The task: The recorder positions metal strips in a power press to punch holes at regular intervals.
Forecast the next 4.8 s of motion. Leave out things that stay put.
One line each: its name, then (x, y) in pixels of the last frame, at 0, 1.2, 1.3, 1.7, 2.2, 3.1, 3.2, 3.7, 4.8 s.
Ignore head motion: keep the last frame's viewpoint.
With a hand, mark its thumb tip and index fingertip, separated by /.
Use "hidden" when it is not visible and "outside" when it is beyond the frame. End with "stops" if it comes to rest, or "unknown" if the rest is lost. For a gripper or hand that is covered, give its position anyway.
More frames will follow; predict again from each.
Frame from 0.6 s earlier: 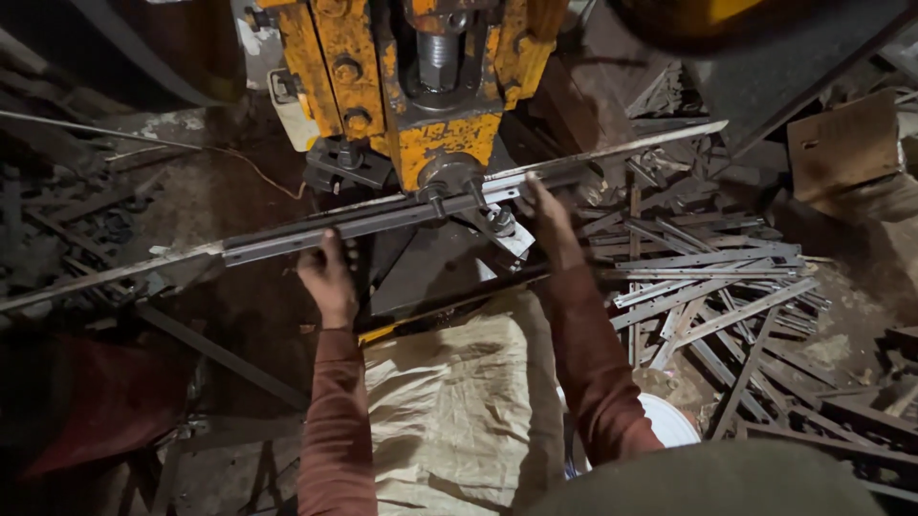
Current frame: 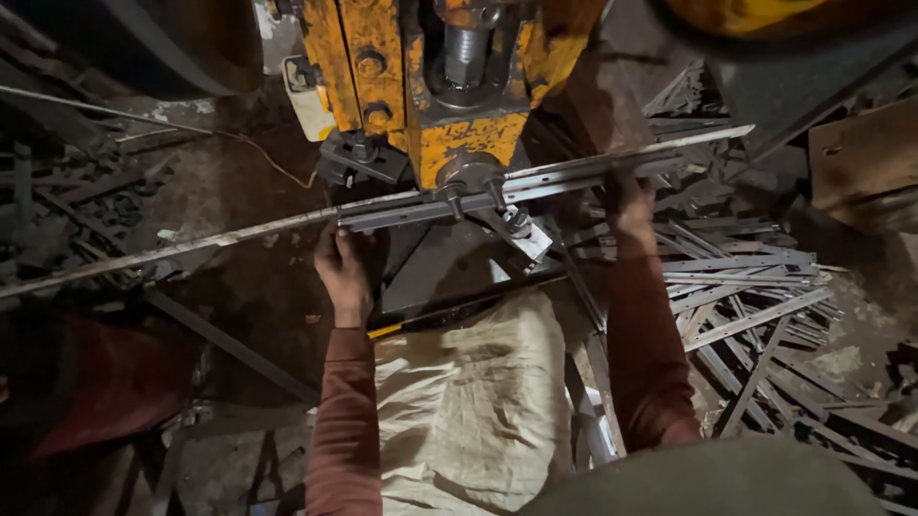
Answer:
grey punched metal strip: (511, 189) (510, 185) (511, 184) (511, 182) (510, 185) (508, 181) (508, 179) (509, 179) (564, 172)
left hand: (342, 229)/(353, 223) (344, 233)/(346, 215) (345, 232)/(347, 215) (345, 233)/(348, 216) (348, 232)/(351, 217) (350, 224)/(345, 209) (351, 221)/(348, 208) (354, 219)/(356, 212) (373, 231)/(347, 218)
right hand: (616, 168)/(618, 155) (583, 166)/(592, 160) (582, 164)/(591, 160) (581, 162)/(584, 157) (580, 163)/(584, 161) (584, 161)/(593, 155) (582, 161)/(586, 162) (583, 157)/(584, 157) (605, 176)/(604, 165)

